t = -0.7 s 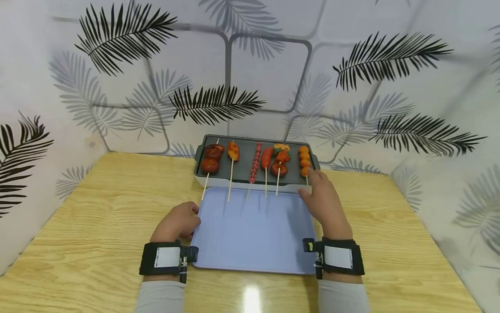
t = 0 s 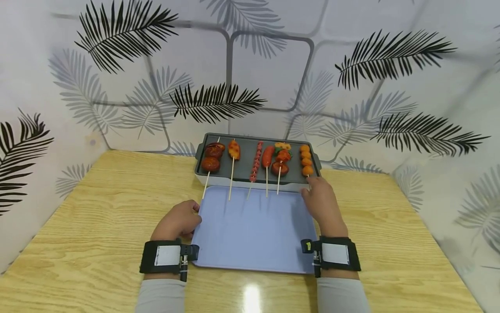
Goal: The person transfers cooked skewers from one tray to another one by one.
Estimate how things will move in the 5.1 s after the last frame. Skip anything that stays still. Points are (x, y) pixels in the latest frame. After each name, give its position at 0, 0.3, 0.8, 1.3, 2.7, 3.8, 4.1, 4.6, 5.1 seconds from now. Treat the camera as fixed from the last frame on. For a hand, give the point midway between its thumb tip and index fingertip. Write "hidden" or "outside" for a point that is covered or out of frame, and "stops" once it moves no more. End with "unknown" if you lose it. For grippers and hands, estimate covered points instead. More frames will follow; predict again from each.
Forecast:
orange meatball skewer: (307, 163) (307, 163) (307, 163) (307, 163) (308, 166) (308, 158) (307, 157) (310, 153) (310, 147)

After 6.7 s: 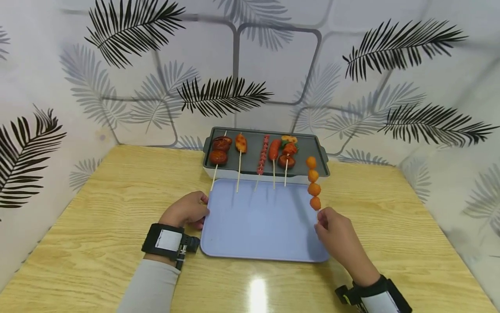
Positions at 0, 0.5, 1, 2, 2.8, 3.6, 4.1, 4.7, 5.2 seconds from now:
orange meatball skewer: (314, 189) (311, 202) (316, 203) (312, 208) (303, 211) stops
right hand: (314, 217) (316, 228) (317, 231) (313, 234) (306, 228) (305, 214) (296, 191) (289, 173) (285, 169)

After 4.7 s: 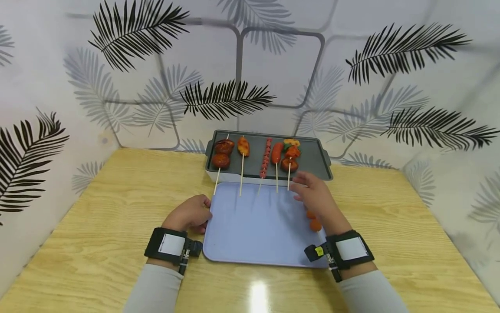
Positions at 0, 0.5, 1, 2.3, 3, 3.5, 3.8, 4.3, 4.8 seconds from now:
mixed vegetable and meat skewer: (291, 155) (291, 155) (292, 154) (292, 149) (299, 153) (300, 156) (302, 159) (304, 167) (307, 180)
right hand: (291, 176) (288, 172) (286, 172) (286, 178) (292, 187) (293, 191) (295, 196) (297, 203) (301, 216)

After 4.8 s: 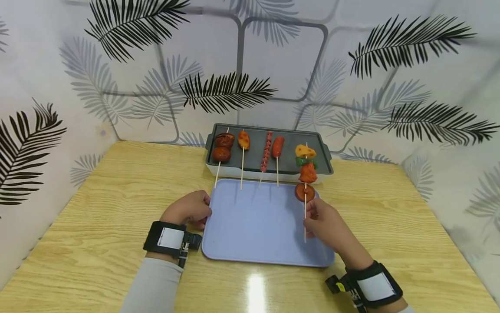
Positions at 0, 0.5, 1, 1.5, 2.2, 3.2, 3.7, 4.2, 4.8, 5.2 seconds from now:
mixed vegetable and meat skewer: (308, 175) (307, 187) (303, 198) (301, 205) stops
right hand: (301, 211) (304, 225) (302, 235) (299, 241) (300, 238) (297, 215) (289, 203) (287, 186) (279, 170) (275, 170)

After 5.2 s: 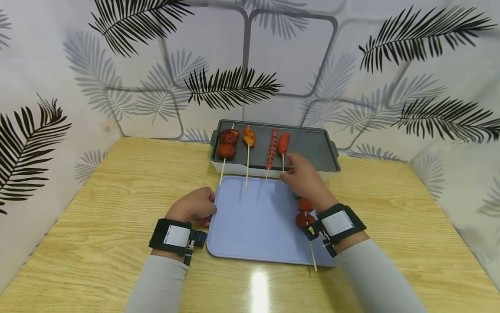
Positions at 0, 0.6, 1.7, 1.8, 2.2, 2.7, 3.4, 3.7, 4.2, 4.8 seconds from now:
red sausage skewer: (283, 147) (283, 147) (283, 146) (283, 146) (285, 142) (290, 140) (300, 143) (304, 148) (304, 154) (296, 164)
right hand: (281, 167) (282, 165) (282, 166) (283, 166) (283, 166) (284, 167) (293, 173) (295, 179) (297, 183) (293, 192)

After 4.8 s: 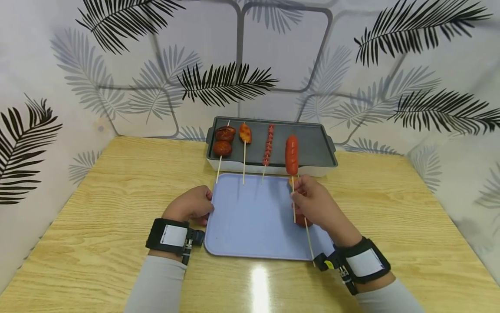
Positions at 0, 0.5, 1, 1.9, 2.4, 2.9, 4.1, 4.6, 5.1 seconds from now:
red sausage skewer: (292, 160) (294, 167) (288, 185) (281, 196) stops
right hand: (290, 189) (289, 195) (288, 211) (284, 215) (283, 215) (289, 205) (322, 198) stops

